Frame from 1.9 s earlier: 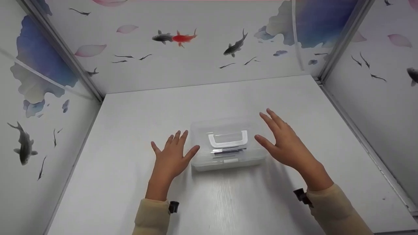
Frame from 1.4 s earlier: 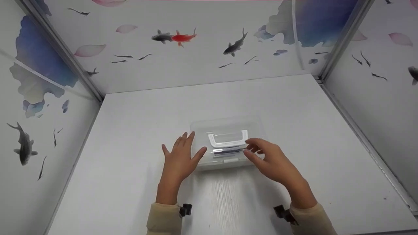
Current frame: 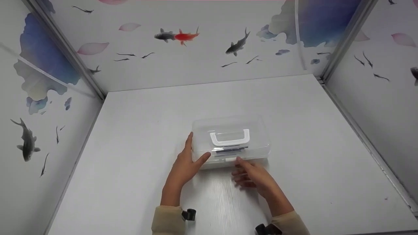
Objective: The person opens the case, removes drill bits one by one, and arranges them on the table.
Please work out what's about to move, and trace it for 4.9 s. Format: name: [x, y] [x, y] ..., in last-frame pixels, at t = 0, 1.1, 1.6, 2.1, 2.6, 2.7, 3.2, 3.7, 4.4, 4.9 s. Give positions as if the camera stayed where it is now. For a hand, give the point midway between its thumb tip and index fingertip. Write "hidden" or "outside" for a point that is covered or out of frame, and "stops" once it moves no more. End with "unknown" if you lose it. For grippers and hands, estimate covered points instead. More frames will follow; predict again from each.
right hand: [238, 162] [238, 162] [238, 162] [238, 163] [240, 163] [240, 162] [239, 162] [239, 165] [242, 167] [252, 164]

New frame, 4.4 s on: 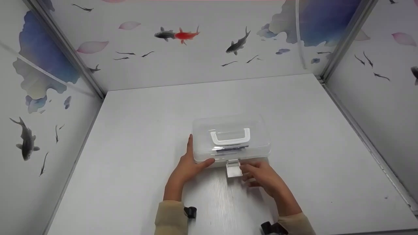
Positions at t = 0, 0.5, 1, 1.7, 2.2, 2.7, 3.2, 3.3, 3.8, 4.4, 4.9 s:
clear plastic case with white handle: [231, 141] [231, 141] [231, 141] [232, 141] [232, 141] [232, 139] [232, 137] [232, 136] [231, 134] [230, 129] [229, 127]
right hand: [242, 167] [252, 163] [268, 156] [262, 147] [261, 148] [263, 144] [264, 137] [265, 135] [265, 118] [261, 106] [262, 98]

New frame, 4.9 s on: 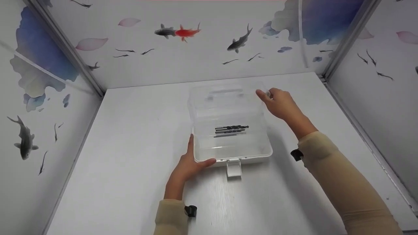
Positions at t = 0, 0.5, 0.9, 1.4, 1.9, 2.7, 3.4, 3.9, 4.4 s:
right hand: [264, 97] [264, 92] [261, 87] [259, 85] [260, 86] [261, 87] [260, 90] [260, 92] [260, 94]

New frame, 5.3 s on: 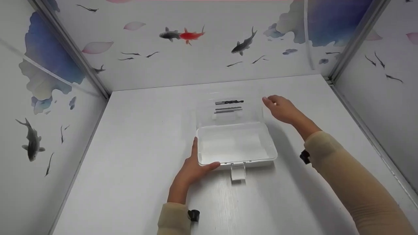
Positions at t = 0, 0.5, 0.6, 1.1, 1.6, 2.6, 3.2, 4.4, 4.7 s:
right hand: [267, 100] [269, 106] [269, 106] [267, 107] [265, 109] [258, 118] [248, 105] [242, 107] [244, 105]

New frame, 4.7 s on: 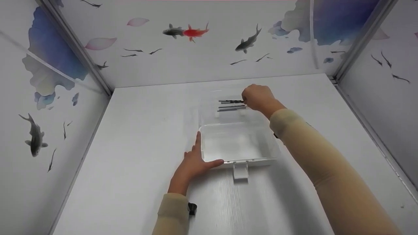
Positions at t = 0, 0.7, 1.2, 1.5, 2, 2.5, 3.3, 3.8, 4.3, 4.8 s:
thick black and silver drill bit: [234, 102] [234, 101] [234, 102] [234, 102] [237, 100] [246, 92] [274, 90] [291, 107] [294, 121] [292, 125]
right hand: [247, 104] [247, 104] [246, 106] [246, 105] [247, 100] [257, 92] [286, 91] [301, 108] [304, 122] [302, 126]

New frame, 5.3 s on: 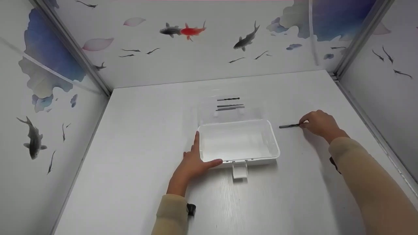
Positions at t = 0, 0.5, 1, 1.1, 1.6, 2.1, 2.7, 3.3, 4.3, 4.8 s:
right hand: [302, 127] [302, 127] [302, 128] [302, 128] [304, 122] [308, 107] [294, 87] [256, 89] [239, 104] [238, 103]

